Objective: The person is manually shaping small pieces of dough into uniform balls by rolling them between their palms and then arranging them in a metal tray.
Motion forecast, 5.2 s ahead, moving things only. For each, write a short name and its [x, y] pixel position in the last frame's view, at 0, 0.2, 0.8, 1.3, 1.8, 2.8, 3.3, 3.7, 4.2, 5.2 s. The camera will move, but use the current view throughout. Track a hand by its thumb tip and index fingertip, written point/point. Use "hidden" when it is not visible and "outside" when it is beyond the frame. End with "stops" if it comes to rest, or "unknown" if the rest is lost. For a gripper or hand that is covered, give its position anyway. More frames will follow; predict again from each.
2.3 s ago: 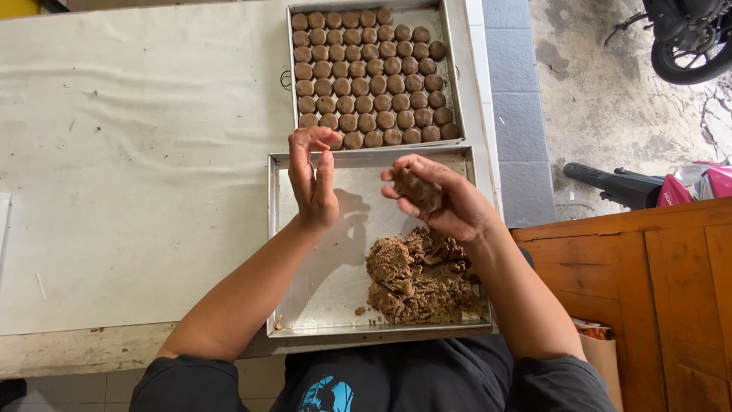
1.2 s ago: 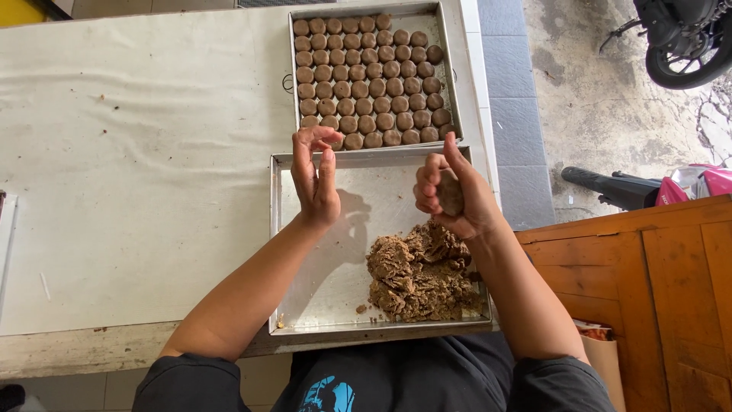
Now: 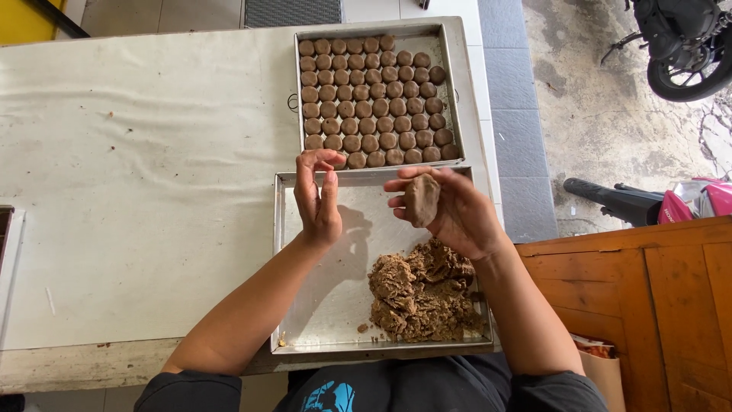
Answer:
lump of brown dough: [422, 199] [439, 198] [431, 197] [458, 219] [429, 206] [435, 198] [436, 213] stops
small brown dough ball: hidden hidden hidden hidden hidden hidden [459, 178] [459, 167] [449, 164] [416, 157]
left hand: [330, 173]/[335, 157] [329, 172]/[335, 157] [328, 173]/[335, 159] [328, 174]/[336, 160] [331, 173]/[338, 158] [339, 181]/[343, 164] [424, 168]/[441, 140] [457, 175]/[459, 157] [458, 178]/[457, 159] [408, 172]/[413, 132]
right hand: [448, 165]/[406, 172] [444, 166]/[415, 179] [454, 162]/[419, 167] [453, 162]/[455, 206] [415, 215]/[413, 192] [439, 207]/[433, 202] [455, 210]/[444, 172] [453, 175]/[453, 163] [456, 168]/[460, 154] [424, 154]/[430, 150]

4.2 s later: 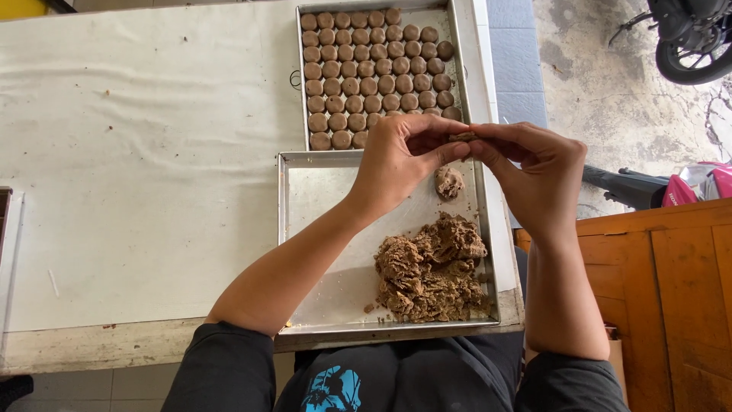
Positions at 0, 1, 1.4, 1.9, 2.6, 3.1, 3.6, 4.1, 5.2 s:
small brown dough ball: [462, 136] [434, 120] [431, 120] [448, 105] [378, 152] [387, 155] [393, 158] [366, 133] [405, 166]
left hand: [473, 149]/[471, 130] [425, 136]/[430, 94] [421, 125]/[430, 100] [430, 126]/[436, 79] [318, 70]/[375, 27] [365, 98]/[420, 88] [378, 90]/[452, 87] [345, 66]/[417, 43] [380, 125]/[417, 114]
right hand: [469, 140]/[473, 126] [443, 116]/[451, 110] [488, 122]/[476, 113] [462, 135]/[479, 95] [391, 152]/[377, 138] [330, 278]/[278, 160] [449, 107]/[484, 85] [454, 180]/[443, 170] [401, 183]/[387, 90]

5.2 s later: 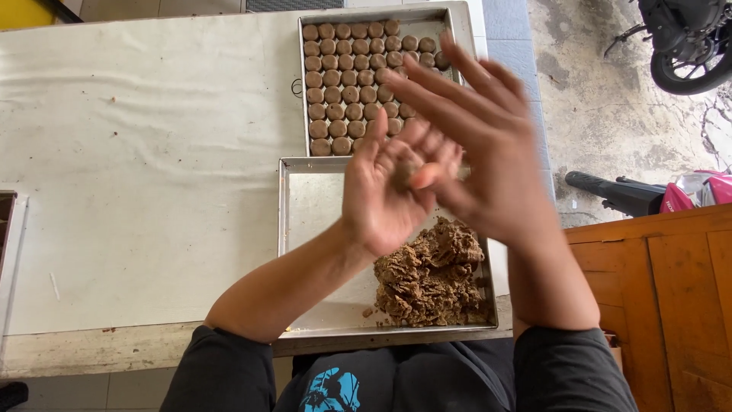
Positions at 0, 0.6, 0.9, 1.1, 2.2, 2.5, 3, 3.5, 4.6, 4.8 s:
small brown dough ball: [405, 173] hidden hidden hidden hidden [390, 166] [373, 160] [370, 158] [370, 147] [362, 153]
left hand: [381, 134]/[416, 123] [376, 127]/[438, 98] [350, 116]/[421, 86] [388, 154]/[413, 100] [330, 157]/[375, 89] [372, 105]/[436, 93] [344, 85]/[420, 63] [342, 82]/[421, 57] [352, 85]/[418, 54] [361, 84]/[431, 55]
right hand: [400, 188]/[387, 100] [354, 232]/[316, 114] [338, 276]/[305, 142] [326, 362]/[254, 232] [353, 238]/[317, 102] [458, 214]/[395, 88] [396, 235]/[372, 158] [431, 222]/[382, 148] [405, 203]/[385, 149] [406, 218]/[370, 137]

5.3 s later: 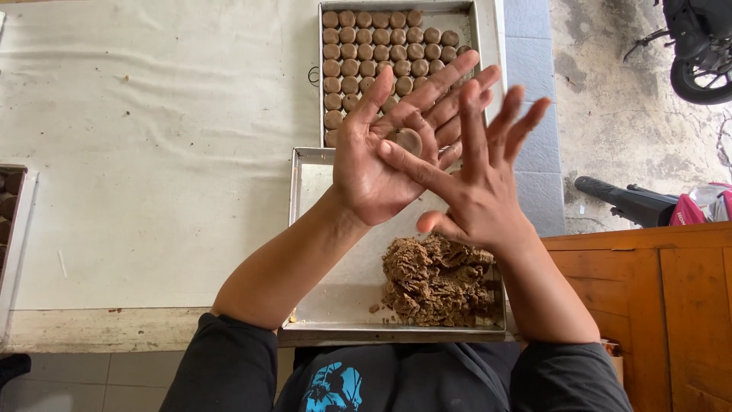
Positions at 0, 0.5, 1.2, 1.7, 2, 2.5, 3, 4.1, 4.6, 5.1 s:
small brown dough ball: [404, 144] [431, 162] [352, 168] [308, 170] stops
small brown dough ball: hidden hidden hidden hidden hidden hidden hidden [449, 131] [439, 125] [433, 115]
left hand: [385, 67]/[471, 58] [406, 77]/[489, 83] [295, 86]/[316, 70] [252, 132]/[253, 110] [268, 134]/[269, 112] [409, 170]/[422, 160] [418, 155]/[434, 150] [441, 144]/[446, 104] [429, 137]/[432, 110] [418, 123]/[427, 94]
right hand: [426, 234]/[387, 143] [410, 175]/[410, 141] [354, 163]/[347, 150] [317, 172]/[317, 169] [338, 165]/[350, 156] [456, 188]/[452, 175] [463, 174]/[458, 176] [448, 136]/[434, 117] [439, 119]/[443, 107] [445, 117]/[449, 99]

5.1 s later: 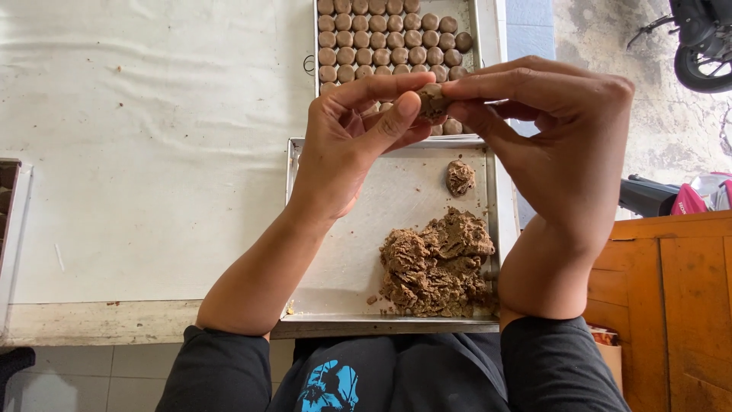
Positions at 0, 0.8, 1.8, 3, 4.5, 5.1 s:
small brown dough ball: [432, 102] [427, 123] [430, 120] hidden hidden hidden
left hand: [417, 110]/[425, 80] [440, 147]/[434, 104] [426, 130]/[432, 91] [339, 90]/[423, 52] [382, 129]/[440, 104] [394, 158]/[431, 94]
right hand: [444, 104]/[448, 85] [446, 150]/[440, 128] [478, 148]/[489, 105] [326, 166]/[307, 106] [346, 324]/[278, 166] [341, 265]/[315, 103]

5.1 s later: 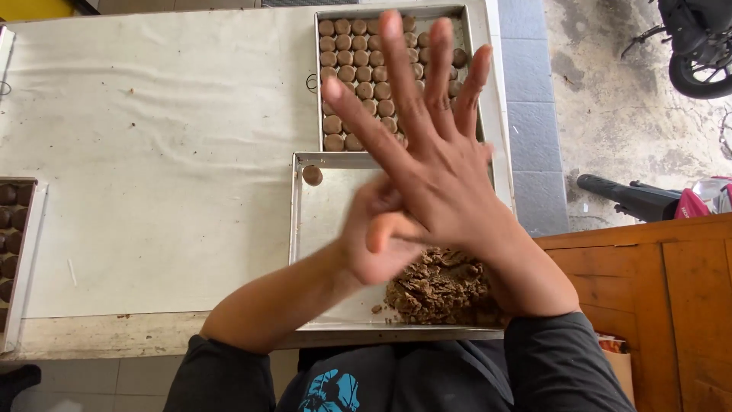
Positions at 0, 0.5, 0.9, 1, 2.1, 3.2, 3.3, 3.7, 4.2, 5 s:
left hand: [397, 172]/[431, 111] [388, 147]/[466, 131] [432, 170]/[460, 124] [426, 183]/[442, 117] [367, 102]/[434, 89] [358, 96]/[435, 80] [357, 96]/[436, 80] [363, 95]/[436, 75] [366, 95]/[433, 75] [367, 99]/[440, 78]
right hand: [349, 276]/[322, 124] [336, 350]/[269, 235] [346, 372]/[258, 261] [363, 274]/[314, 128] [374, 261]/[351, 198] [407, 250]/[380, 167] [422, 249]/[387, 163] [432, 250]/[404, 156] [405, 255]/[384, 171] [416, 248]/[390, 167]

